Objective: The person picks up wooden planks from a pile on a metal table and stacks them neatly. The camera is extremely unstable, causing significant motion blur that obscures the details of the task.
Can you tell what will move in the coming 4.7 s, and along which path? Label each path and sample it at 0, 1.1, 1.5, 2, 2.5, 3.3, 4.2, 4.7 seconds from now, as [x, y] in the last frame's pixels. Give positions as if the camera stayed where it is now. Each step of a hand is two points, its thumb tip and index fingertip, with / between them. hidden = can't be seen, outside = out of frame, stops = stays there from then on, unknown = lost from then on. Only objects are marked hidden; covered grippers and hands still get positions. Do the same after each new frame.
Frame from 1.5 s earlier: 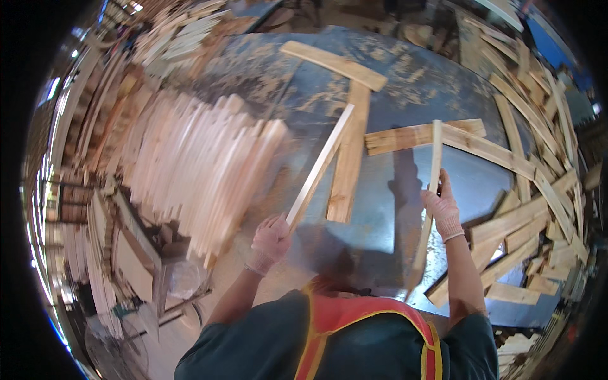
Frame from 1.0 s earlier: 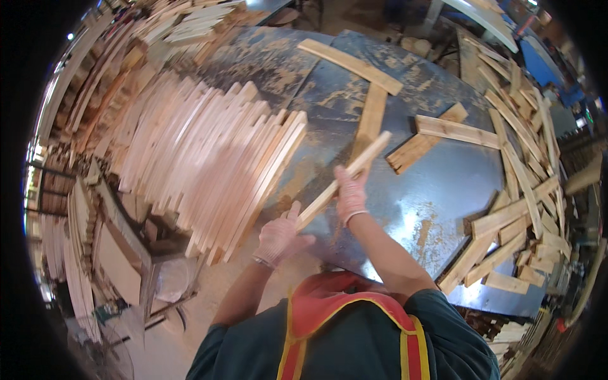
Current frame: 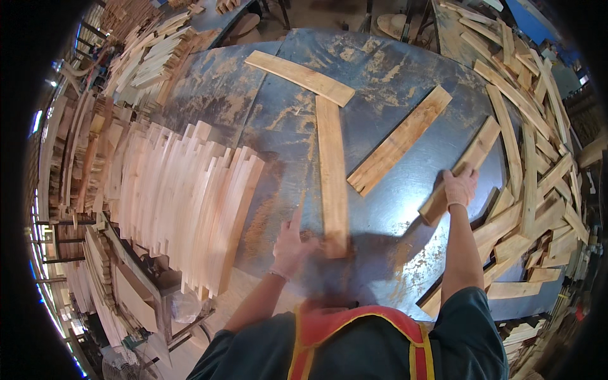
tan wooden plank: [463, 171] [505, 160] [505, 160] [505, 160] [505, 160] [505, 160] hidden hidden
long tan wooden plank: [333, 176] [322, 232] [323, 182] [308, 204] [328, 277] [461, 272] [483, 260] [306, 212]
plank with rough dark end: [401, 140] [401, 140] [403, 141] [376, 218] [391, 265] [499, 365] [506, 366] hidden
left hand: [316, 239]/[297, 212] [310, 255]/[306, 236] [311, 247]/[304, 226] [291, 255]/[277, 227] [287, 282]/[295, 261] [453, 263]/[456, 228] [456, 275]/[461, 252] [278, 248]/[273, 224]
right hand: [446, 171]/[465, 161] [349, 284]/[338, 265] [383, 164]/[401, 144] [369, 254]/[371, 239] [408, 253]/[428, 217] [481, 362]/[482, 363] [478, 322]/[492, 315] [433, 303]/[457, 290]

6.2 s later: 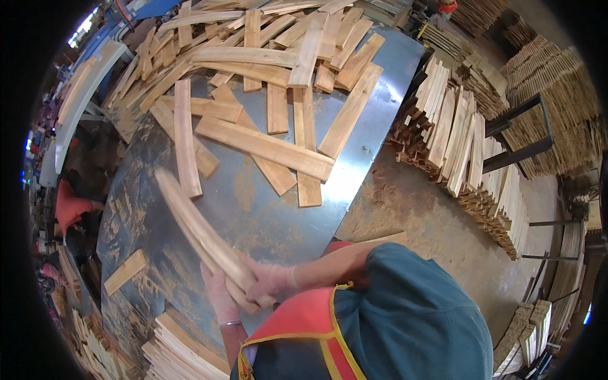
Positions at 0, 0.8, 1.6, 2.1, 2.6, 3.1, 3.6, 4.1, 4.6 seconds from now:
short tan wooden plank: [125, 272] [125, 272] [127, 253] [206, 299] [205, 337] hidden hidden hidden hidden
pair of tan wooden planks: [209, 239] [205, 350] hidden hidden hidden hidden hidden hidden hidden
pale wooden plank: [185, 138] [185, 138] [183, 159] [208, 295] [205, 332] [197, 310] hidden hidden hidden
pale wooden plank: hidden hidden hidden hidden [274, 86] [283, 90] [211, 199] [208, 325] [202, 323]
tan wooden plank: hidden [263, 138] [261, 142] [261, 142] [261, 142] [261, 142] [208, 226] [214, 340] hidden
tan wooden plank: hidden hidden hidden hidden hidden [250, 151] [250, 151] [243, 195] [209, 282]
left hand: [223, 272]/[210, 258] [226, 340]/[203, 344] [154, 259]/[140, 263] [254, 329]/[238, 318] [235, 348]/[213, 349] [254, 265]/[230, 250] [229, 241]/[225, 236] [241, 344]/[213, 347] [236, 317]/[214, 322]
right hand: [251, 295]/[240, 255] [245, 172]/[247, 148] [181, 168]/[188, 159] [221, 310]/[226, 292] [205, 226]/[201, 208] [294, 119]/[304, 91] [258, 206]/[249, 188] [253, 216]/[257, 190] [229, 223]/[218, 224]

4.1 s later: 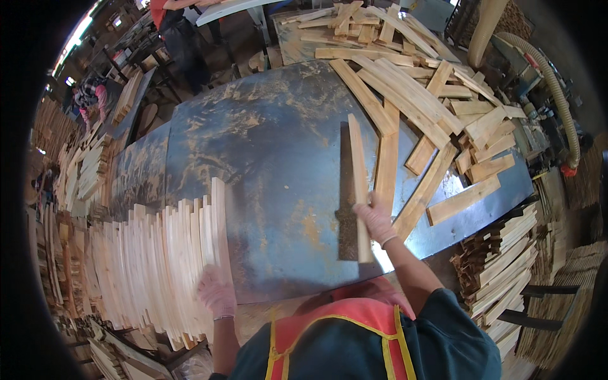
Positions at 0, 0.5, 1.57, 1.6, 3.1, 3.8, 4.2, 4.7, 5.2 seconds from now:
tan wooden plank: [360, 188] [262, 220] hidden hidden hidden hidden hidden hidden hidden
pale wooden plank: hidden hidden [272, 206] [271, 207] [231, 255] [231, 255] hidden hidden hidden
small bunch of planks: [409, 97] [409, 97] [332, 153] [327, 156] [317, 168] [265, 231] [236, 246] [253, 236] [253, 236]
long brownish wooden plank: [387, 166] [387, 166] [387, 166] [387, 166] [387, 166] [387, 166] [387, 166] [312, 213] [308, 230]
pale wooden plank: hidden hidden hidden hidden hidden hidden hidden [474, 146] [424, 119]
left hand: [229, 284]/[204, 265] [251, 264]/[227, 250] [279, 215]/[274, 221] [275, 217]/[275, 222] [316, 195]/[301, 188] [283, 288]/[266, 274] [259, 275]/[233, 263] [342, 253]/[325, 226] [320, 245]/[308, 226]
right hand: [352, 209]/[365, 194] [324, 196]/[314, 189] [346, 167]/[352, 150] [344, 171]/[349, 153] [349, 187]/[338, 184] [289, 256]/[286, 244] [267, 291]/[260, 274] [459, 145]/[466, 126] [441, 165]/[435, 139]

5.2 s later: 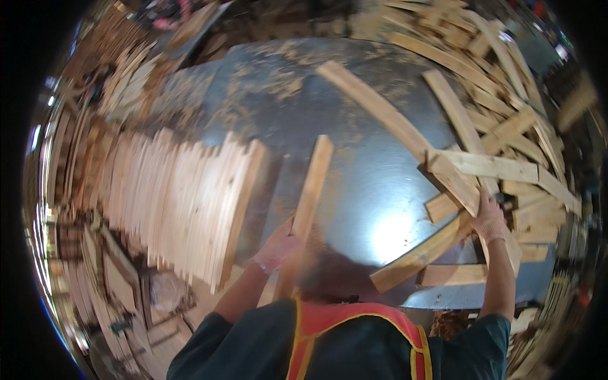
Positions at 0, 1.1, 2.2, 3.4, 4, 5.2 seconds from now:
long brownish wooden plank: [304, 217] [274, 213] hidden hidden hidden hidden
pale wooden plank: [480, 161] [325, 153] [286, 230] hidden hidden hidden
bundle of pale planks: hidden hidden [230, 232] [286, 203] [237, 210] [244, 236]
tan wooden plank: hidden hidden hidden [397, 167] hidden [364, 150]
left hand: [299, 241]/[301, 215] [274, 242]/[258, 214] [225, 250]/[203, 242] [256, 191]/[242, 181] [206, 209]/[188, 178] [189, 286]/[201, 286]
right hand: [471, 221]/[480, 189] [336, 174]/[335, 137] [288, 258]/[293, 239] [326, 182]/[335, 176] [253, 218]/[269, 177] [362, 166]/[362, 136]

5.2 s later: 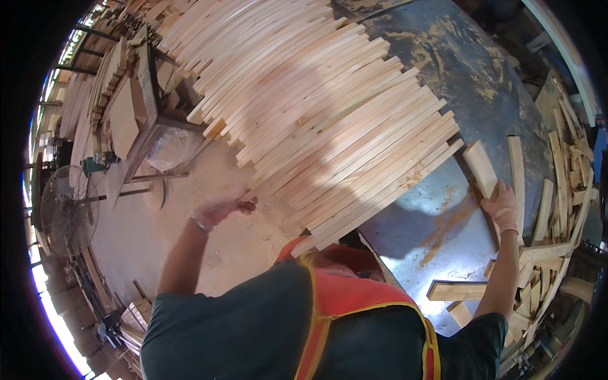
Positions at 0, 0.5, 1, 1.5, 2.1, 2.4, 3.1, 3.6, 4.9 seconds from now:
tan wooden plank: [489, 188] [502, 218] [502, 218] [498, 208] [497, 187] [446, 194] hidden hidden hidden
pale wooden plank: hidden [370, 105] [434, 193] [389, 192] hidden hidden hidden hidden hidden
wide bundle of pale planks: hidden hidden hidden [343, 148] [354, 150] [371, 158] [443, 101] [428, 20] [428, 13]
left hand: [248, 185]/[259, 189] [262, 222]/[272, 164] [332, 232]/[334, 180] [231, 140]/[216, 141] [243, 161]/[250, 163] [270, 171]/[274, 171] [398, 66]/[381, 56] outside [419, 185]/[427, 162]
right hand: [484, 200]/[499, 180] [400, 192]/[407, 182] [422, 215]/[414, 208] [487, 213]/[504, 191] [517, 164]/[505, 165] [427, 223]/[442, 206] [480, 161]/[482, 165] [456, 50]/[465, 55] [504, 201]/[513, 203]

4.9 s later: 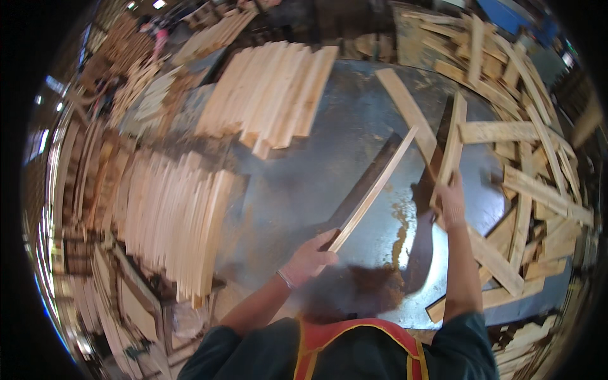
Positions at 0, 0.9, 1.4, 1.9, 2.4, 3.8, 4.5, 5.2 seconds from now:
long pale wooden plank: [409, 112] [409, 112] [386, 121] [306, 197] [310, 227] hidden hidden hidden
tan wooden plank: [373, 192] [215, 237] hidden hidden hidden hidden hidden hidden
tan wooden plank: [450, 152] [215, 243] [217, 248] [217, 248] [217, 248] hidden hidden hidden
tan wooden plank: hidden hidden [512, 221] [501, 222] [367, 244] [225, 249] hidden hidden
knotty wooden plank: hidden hidden [442, 218] [442, 218] [442, 218] [334, 234] [217, 268] hidden
pale wooden plank: hidden hidden hidden hidden [505, 200] [416, 208] [258, 260] [240, 260]
left hand: [335, 257]/[336, 229] [250, 309]/[230, 287] [289, 285]/[282, 255] [321, 243]/[298, 216] [300, 262]/[304, 240] [322, 272]/[321, 262] [301, 291]/[289, 251] [265, 277]/[249, 253]
right hand: [433, 188]/[449, 173] [221, 262]/[230, 249] [377, 163]/[393, 147] [469, 206]/[487, 204] [355, 254]/[378, 238] [425, 221]/[426, 190] [283, 268]/[301, 238] [477, 216]/[477, 187]

